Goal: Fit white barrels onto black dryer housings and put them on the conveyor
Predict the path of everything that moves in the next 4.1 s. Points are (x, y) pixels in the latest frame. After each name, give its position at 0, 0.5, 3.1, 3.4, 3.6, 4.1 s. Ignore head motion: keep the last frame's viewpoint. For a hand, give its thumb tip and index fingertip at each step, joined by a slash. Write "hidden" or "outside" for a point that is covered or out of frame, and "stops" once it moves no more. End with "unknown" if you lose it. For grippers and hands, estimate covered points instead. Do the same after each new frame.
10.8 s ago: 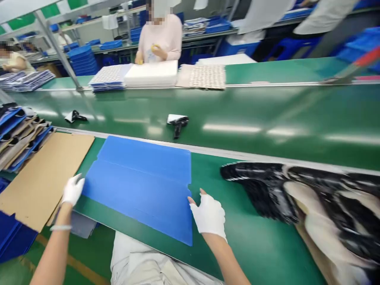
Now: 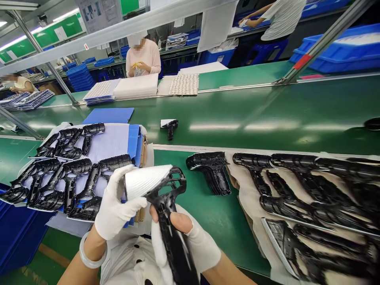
black dryer housing with white barrel: (160, 194) (147, 189) (167, 199) (159, 199) (163, 204) (163, 206)
left hand: (143, 194)/(131, 167) (136, 177)/(129, 165) (129, 180)/(134, 168) (148, 193)/(136, 168) (162, 216)/(139, 168) (164, 227)/(143, 171)
right hand: (167, 207)/(153, 218) (146, 217)/(135, 220) unknown

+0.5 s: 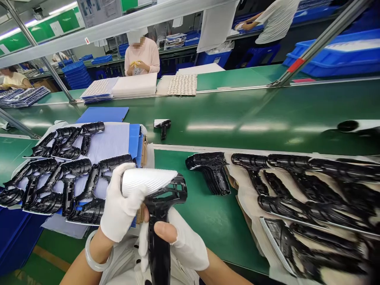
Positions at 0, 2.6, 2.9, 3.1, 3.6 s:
black dryer housing with white barrel: (157, 194) (178, 205) (166, 203) (171, 208) (172, 212)
left hand: (140, 179)/(132, 166) (133, 183)/(136, 170) (154, 197)/(138, 170) (169, 221)/(142, 169) (171, 232)/(146, 173)

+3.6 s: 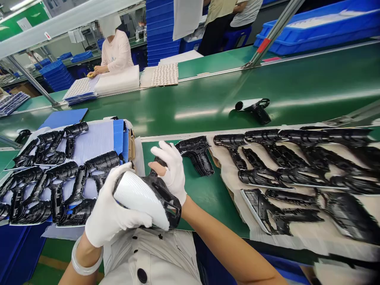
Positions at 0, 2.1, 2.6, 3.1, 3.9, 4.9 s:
black dryer housing with white barrel: (148, 198) (151, 114) (129, 119) stops
black dryer shell with white barrel: (76, 204) hidden (17, 203) (68, 181) (101, 189) (120, 179)
black dryer shell with white barrel: (102, 165) (102, 165) (104, 166) (106, 172) (110, 188) (121, 184)
right hand: (152, 162)/(147, 163) (143, 109)/(146, 110) (106, 200)/(107, 189) unknown

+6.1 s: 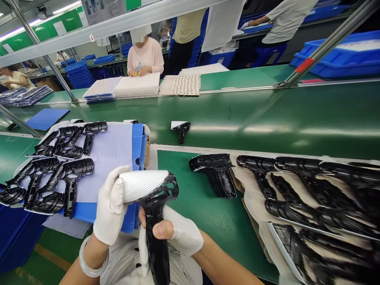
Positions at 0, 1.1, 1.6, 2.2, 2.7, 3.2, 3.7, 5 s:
black dryer shell with white barrel: (150, 186) (156, 191) (156, 193) (159, 194) (164, 200) (162, 201) (157, 201) (155, 205)
black dryer shell with white barrel: (152, 195) (148, 203) (146, 205) (150, 202) (157, 208) (154, 210) (149, 209) (152, 212)
left hand: (120, 175)/(128, 170) (165, 219)/(135, 172) (163, 220)/(135, 172) (178, 223)/(132, 164) (132, 181)/(143, 170) (135, 181)/(143, 172) (126, 173)/(139, 175) (158, 223)/(137, 168)

